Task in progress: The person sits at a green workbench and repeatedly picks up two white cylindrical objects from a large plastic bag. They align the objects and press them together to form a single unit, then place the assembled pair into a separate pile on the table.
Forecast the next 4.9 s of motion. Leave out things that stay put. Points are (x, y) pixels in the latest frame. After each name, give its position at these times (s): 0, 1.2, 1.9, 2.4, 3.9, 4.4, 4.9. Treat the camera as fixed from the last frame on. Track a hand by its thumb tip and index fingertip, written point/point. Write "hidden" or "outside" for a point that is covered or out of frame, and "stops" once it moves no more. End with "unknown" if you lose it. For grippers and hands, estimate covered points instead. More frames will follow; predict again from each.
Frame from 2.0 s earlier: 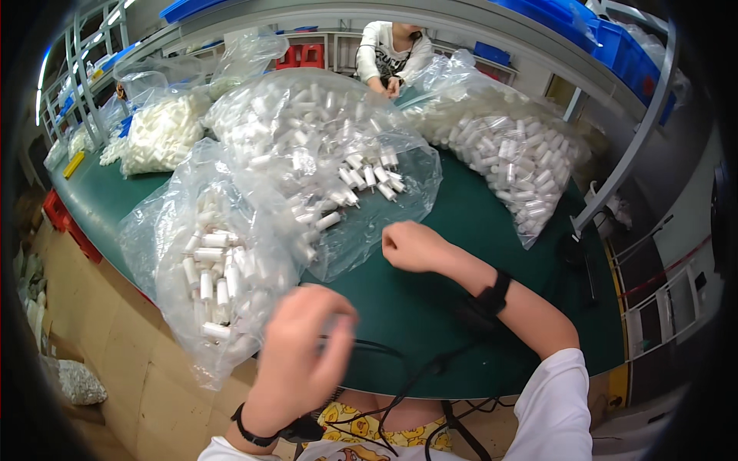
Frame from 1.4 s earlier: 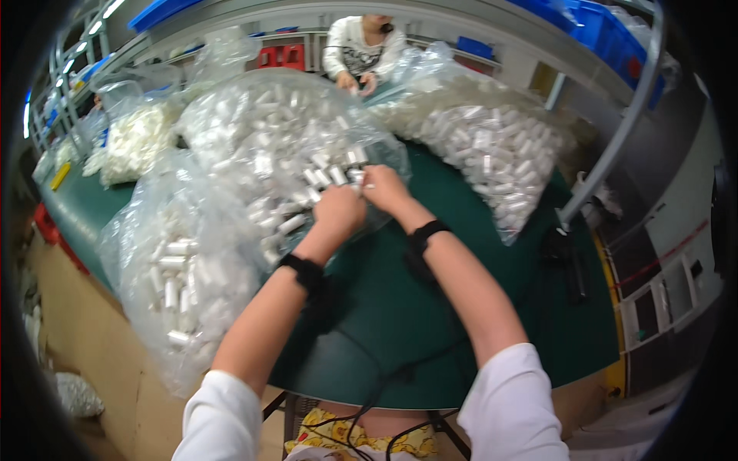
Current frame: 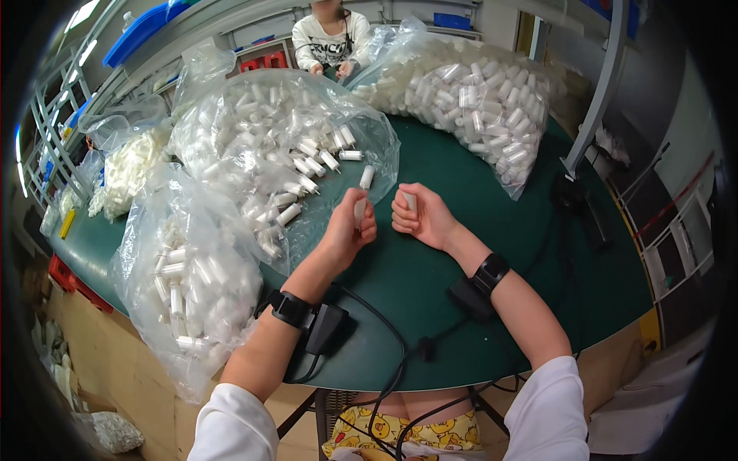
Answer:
white plastic cylinder with metal pin: (360, 212) (353, 203) (355, 206) (370, 206) (353, 213) (364, 205) (363, 197)
white plastic cylinder with metal pin: (409, 204) (403, 199) (411, 208) (407, 203) (407, 202) (406, 200) (390, 197)
left hand: (364, 191)/(363, 214) (346, 182)/(367, 194) (342, 177)/(363, 208) (360, 184)/(382, 190) (364, 196)/(372, 202) (348, 180)/(379, 193) (357, 183)/(376, 180)
right hand: (405, 185)/(411, 209) (391, 198)/(393, 189) (404, 189)/(409, 212) (410, 174)/(398, 208) (411, 173)/(396, 207) (408, 192)/(400, 205) (394, 198)/(379, 195)

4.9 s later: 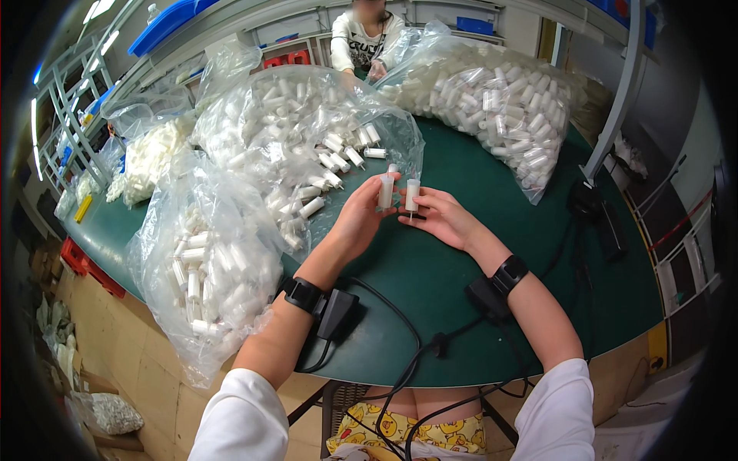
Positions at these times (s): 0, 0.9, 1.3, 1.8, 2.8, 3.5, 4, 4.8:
white plastic cylinder with metal pin: (385, 192) (391, 196) (393, 196) (393, 195) (395, 197) (398, 197) (420, 174) hidden
white plastic cylinder with metal pin: (412, 195) (403, 195) (406, 194) (406, 194) (409, 197) (413, 198) (432, 171) hidden
left hand: (380, 179)/(398, 177) (389, 188)/(390, 180) (388, 187)/(394, 179) (386, 185)/(397, 178) (392, 190)/(396, 178) (397, 190)/(396, 180) (386, 179)/(371, 170) (374, 199)/(358, 188)
right hand: (415, 196)/(401, 192) (415, 197)/(401, 187) (416, 195)/(403, 187) (416, 194)/(402, 187) (414, 199)/(404, 192) (421, 197)/(406, 190) (436, 169)/(416, 171) (209, 291)/(200, 278)

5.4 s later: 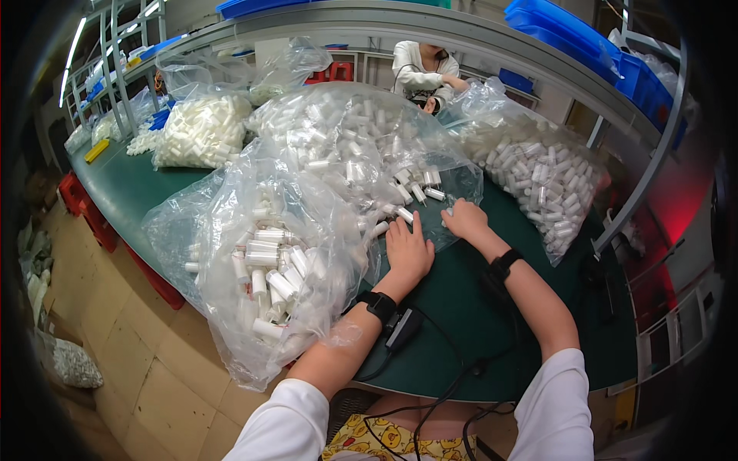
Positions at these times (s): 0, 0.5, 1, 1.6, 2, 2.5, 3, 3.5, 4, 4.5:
white plastic cylinder with metal pin: (447, 213) (452, 227) (474, 239) (467, 237) (473, 239) (479, 250) (475, 242) (472, 244) (468, 242) (475, 243)
white plastic cylinder with metal pin: (405, 214) (421, 226) (446, 236) (451, 242) (454, 241) (457, 246) (455, 243) (454, 244) (450, 229) (447, 233)
left hand: (428, 241)/(414, 212) (420, 231)/(412, 224) (432, 227)/(441, 229) (433, 218)/(441, 235) (431, 210)/(441, 236) (448, 231)/(450, 237) (441, 217)/(452, 235) (439, 218)/(451, 235) (438, 218)/(438, 221) (429, 213)/(441, 218)
right hand: (445, 214)/(457, 215) (448, 232)/(451, 236) (465, 243)/(457, 239) (463, 241)/(457, 242) (464, 239)/(463, 241) (473, 232)/(478, 254) (483, 224)/(469, 243) (476, 230)/(464, 243) (464, 238)/(460, 238) (477, 229)/(464, 242)

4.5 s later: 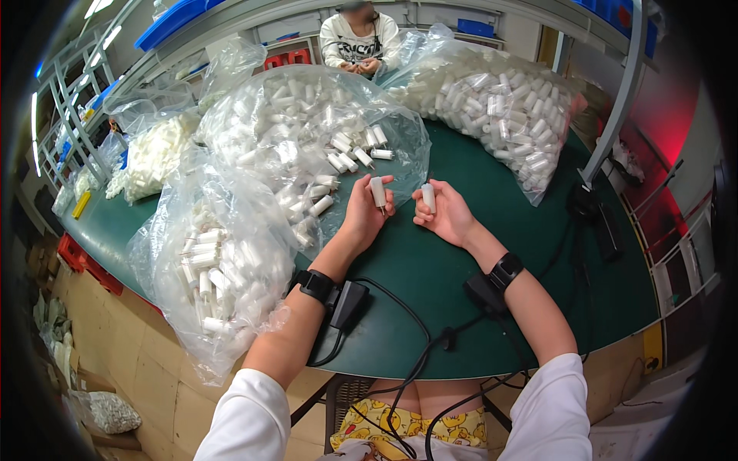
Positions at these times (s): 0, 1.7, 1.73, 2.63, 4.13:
white plastic cylinder with metal pin: (429, 197) (412, 196) (411, 196) (406, 201) hidden
white plastic cylinder with metal pin: (378, 192) (395, 190) (395, 190) (392, 191) hidden
left hand: (370, 176)/(388, 179) (406, 193)/(391, 181) (406, 192)/(392, 181) (402, 188)/(395, 183) (389, 196)/(378, 179)
right hand: (429, 181)/(418, 198) (416, 194)/(404, 189) (416, 195)/(404, 189) (408, 208)/(398, 198) (187, 224)/(215, 196)

